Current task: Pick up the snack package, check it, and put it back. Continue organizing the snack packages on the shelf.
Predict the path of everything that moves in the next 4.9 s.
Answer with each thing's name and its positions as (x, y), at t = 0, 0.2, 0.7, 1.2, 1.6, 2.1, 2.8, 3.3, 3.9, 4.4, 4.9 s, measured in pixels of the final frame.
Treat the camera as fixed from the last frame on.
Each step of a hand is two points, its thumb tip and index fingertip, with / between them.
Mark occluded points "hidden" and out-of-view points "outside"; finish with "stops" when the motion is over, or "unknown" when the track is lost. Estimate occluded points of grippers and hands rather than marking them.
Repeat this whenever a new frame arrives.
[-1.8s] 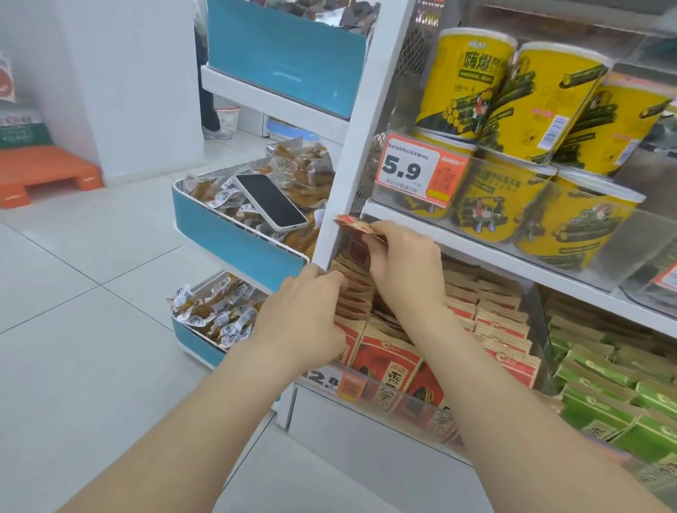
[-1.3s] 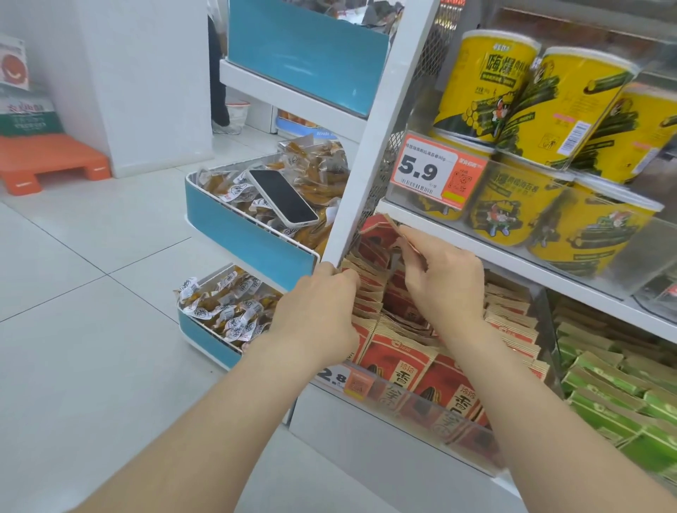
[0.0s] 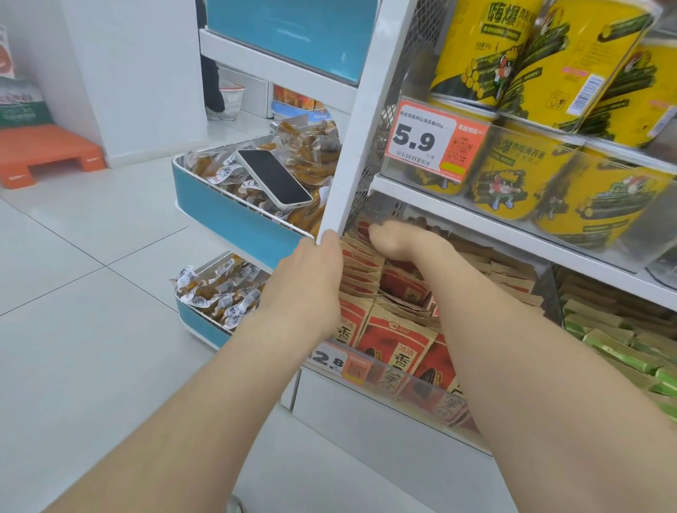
red and tan sunflower seed packet: (366, 232) (380, 223) (380, 223) (380, 223) (380, 223) hidden hidden hidden hidden hidden hidden
red and tan sunflower seed packet: (389, 348) (389, 348) (389, 348) (389, 348) (390, 332) (409, 292) (488, 354) (509, 391) (568, 360) (543, 357) (537, 325)
left hand: (325, 306)/(330, 256) (322, 301)/(320, 256) (328, 279)/(322, 268) (361, 343)/(353, 319) (366, 319)/(356, 311) (387, 283)/(382, 288) (478, 304)/(496, 296) (539, 333)/(540, 347) (634, 394)/(561, 403) (568, 365)/(544, 391) (560, 373)/(548, 413)
right hand: (377, 224)/(382, 224) (377, 236)/(382, 246) (399, 255)/(394, 244) (428, 315)/(433, 319) (433, 326)/(441, 324) (467, 271)/(461, 281) (545, 290)/(522, 310) (551, 346)/(547, 355) (606, 337)/(584, 382) (572, 365)/(583, 389) (573, 363)/(570, 378)

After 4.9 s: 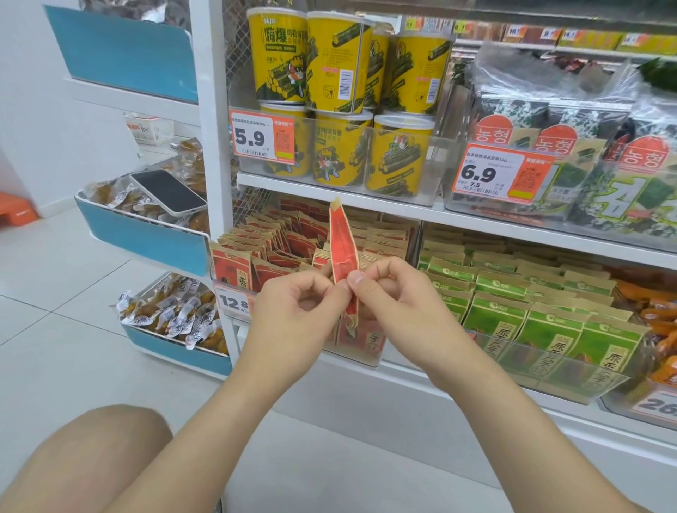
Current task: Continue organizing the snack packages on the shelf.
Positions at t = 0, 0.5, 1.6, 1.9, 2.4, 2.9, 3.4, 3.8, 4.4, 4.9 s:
red and tan sunflower seed packet: (344, 257) (353, 251) (348, 267) (347, 267) (347, 270) (339, 313) (335, 322) (329, 316) (353, 267) (351, 267)
left hand: (346, 283)/(341, 312) (362, 297)/(351, 314) (330, 276)/(344, 271) (321, 268)/(335, 273) (321, 265)/(335, 254) (338, 274)/(332, 266) (323, 273)/(328, 289) (311, 262)/(321, 277) (323, 286)/(321, 278) (321, 293)/(323, 275)
right hand: (351, 274)/(360, 287) (366, 262)/(367, 288) (334, 295)/(349, 308) (344, 283)/(380, 248) (367, 263)/(365, 266) (343, 300)/(352, 304) (340, 301)/(351, 311) (322, 325)/(317, 302) (353, 292)/(359, 263) (359, 287)/(361, 267)

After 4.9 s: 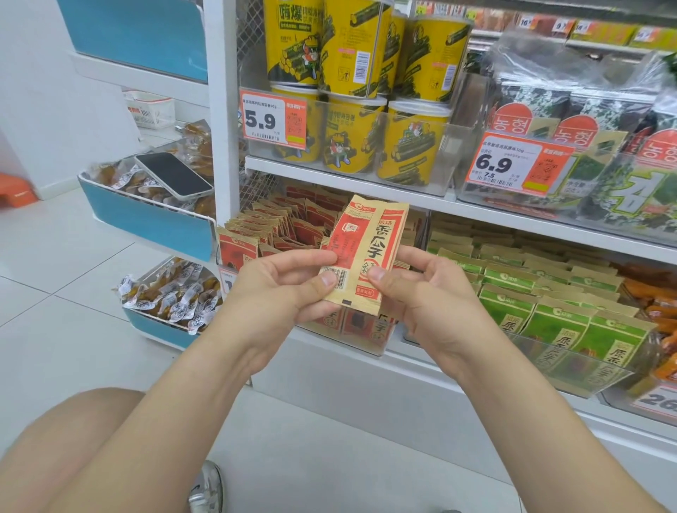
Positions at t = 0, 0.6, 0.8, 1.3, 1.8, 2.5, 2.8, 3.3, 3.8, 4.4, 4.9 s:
red and tan sunflower seed packet: (364, 254) (340, 250) (337, 239) (359, 233) (327, 295) (348, 307) (338, 286) (323, 224) (301, 237) (292, 248) (292, 263)
left hand: (332, 280)/(334, 262) (351, 253)/(327, 272) (356, 261)/(328, 275) (357, 252)/(352, 278) (338, 243)/(330, 268) (374, 300)/(353, 290) (321, 270)/(328, 263) (266, 251)/(283, 237) (269, 238)/(281, 239) (290, 212)/(291, 234) (262, 254)/(294, 241)
right hand: (370, 275)/(372, 255) (339, 311)/(348, 247) (346, 296)/(352, 243) (362, 279)/(369, 234) (337, 328)/(342, 285) (371, 263)/(368, 275) (356, 257)/(386, 241) (337, 219)/(359, 230) (308, 242)/(333, 238) (281, 273)/(293, 272) (335, 258)/(337, 252)

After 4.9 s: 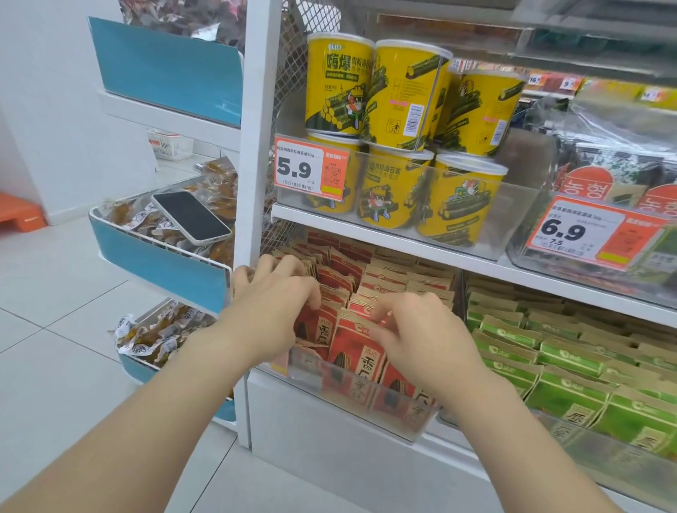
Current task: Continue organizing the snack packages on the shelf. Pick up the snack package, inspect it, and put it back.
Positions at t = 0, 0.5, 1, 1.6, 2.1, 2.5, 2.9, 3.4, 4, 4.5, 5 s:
red and tan sunflower seed packet: hidden hidden (327, 284) (382, 302) (427, 346) (429, 344) (442, 351) (425, 309) (459, 280) (440, 293) (443, 304)
left hand: (284, 314)/(322, 299) (320, 307)/(323, 296) (315, 253)/(323, 251) (373, 260)/(370, 272) (438, 286)/(420, 318) (423, 293)/(419, 322) (435, 295)/(438, 327) (419, 268)/(421, 292) (444, 302)/(438, 328) (420, 309)/(426, 288) (413, 290)/(445, 290)
right hand: (369, 324)/(372, 317) (373, 322)/(375, 328) (390, 302)/(379, 295) (377, 309)/(399, 307) (436, 298)/(441, 334) (444, 304)/(449, 339) (455, 297)/(458, 331) (428, 318)/(441, 333) (468, 299)/(445, 327) (439, 328)/(454, 356) (445, 322)/(479, 295)

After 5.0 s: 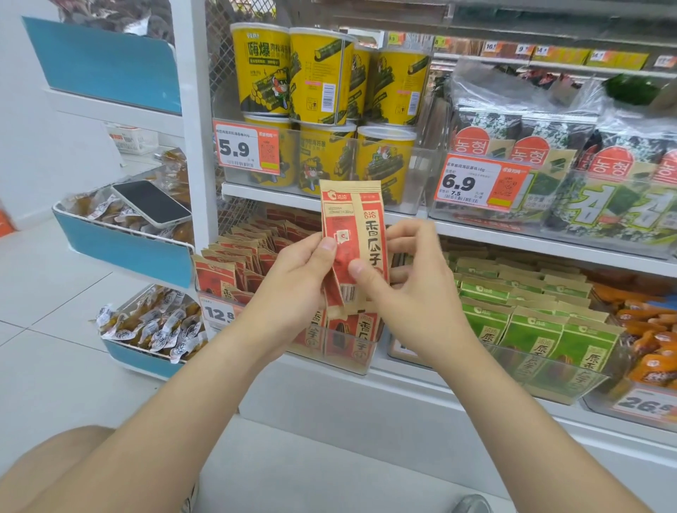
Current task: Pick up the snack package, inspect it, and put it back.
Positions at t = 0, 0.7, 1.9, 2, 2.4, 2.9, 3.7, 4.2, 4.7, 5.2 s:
red and tan sunflower seed packet: (354, 249) (357, 265) (335, 279) (340, 273) (374, 247) (369, 240) (331, 282) (349, 303) (340, 280) (366, 235)
left hand: (330, 240)/(359, 238) (340, 249)/(342, 239) (319, 241)/(322, 257) (332, 243)/(327, 256) (359, 287)/(335, 266) (328, 261)/(329, 251) (342, 252)/(326, 264) (359, 272)/(358, 283) (339, 244)/(341, 264) (361, 274)/(356, 298)
right hand: (352, 261)/(380, 238) (369, 266)/(374, 259) (341, 297)/(333, 289) (349, 287)/(337, 281) (381, 254)/(376, 261) (364, 278)/(366, 254) (337, 281)/(346, 292) (380, 253)/(370, 279) (341, 280)/(352, 288) (371, 250)/(356, 279)

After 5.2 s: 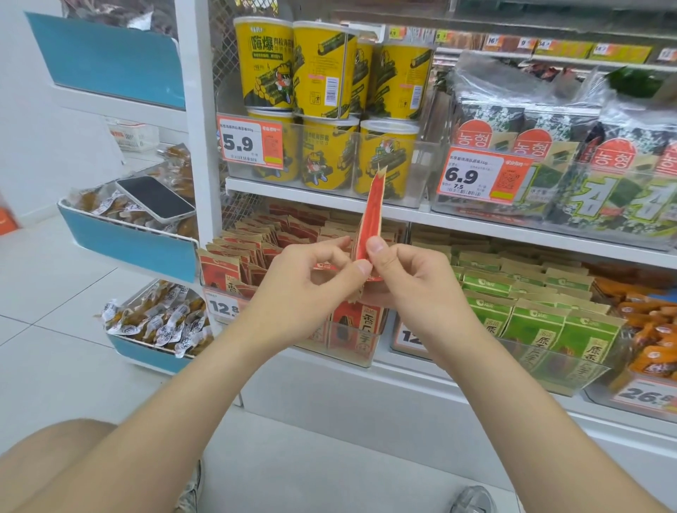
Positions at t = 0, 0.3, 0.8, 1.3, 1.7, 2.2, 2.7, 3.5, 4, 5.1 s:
red and tan sunflower seed packet: (369, 227) (374, 233) (359, 231) (347, 259) (346, 269) (355, 226) (272, 263) (261, 298) stops
red and tan sunflower seed packet: hidden hidden hidden hidden hidden hidden hidden (270, 261) (282, 256) (284, 230)
left hand: (365, 265)/(360, 289) (357, 269)/(362, 286) (341, 249)/(363, 239) (314, 260)/(344, 264) (328, 241)/(351, 259) (230, 257)/(260, 255) (241, 285)/(249, 286) (249, 289)/(260, 266) (257, 276)/(268, 269) (254, 273)/(265, 276)
right hand: (375, 242)/(359, 271) (381, 245)/(368, 269) (345, 286)/(352, 288) (380, 241)/(382, 233) (369, 254)/(371, 248) (357, 243)/(368, 237) (277, 272)/(288, 265) (282, 252)/(279, 267) (294, 237)/(305, 244) (302, 215)/(306, 228)

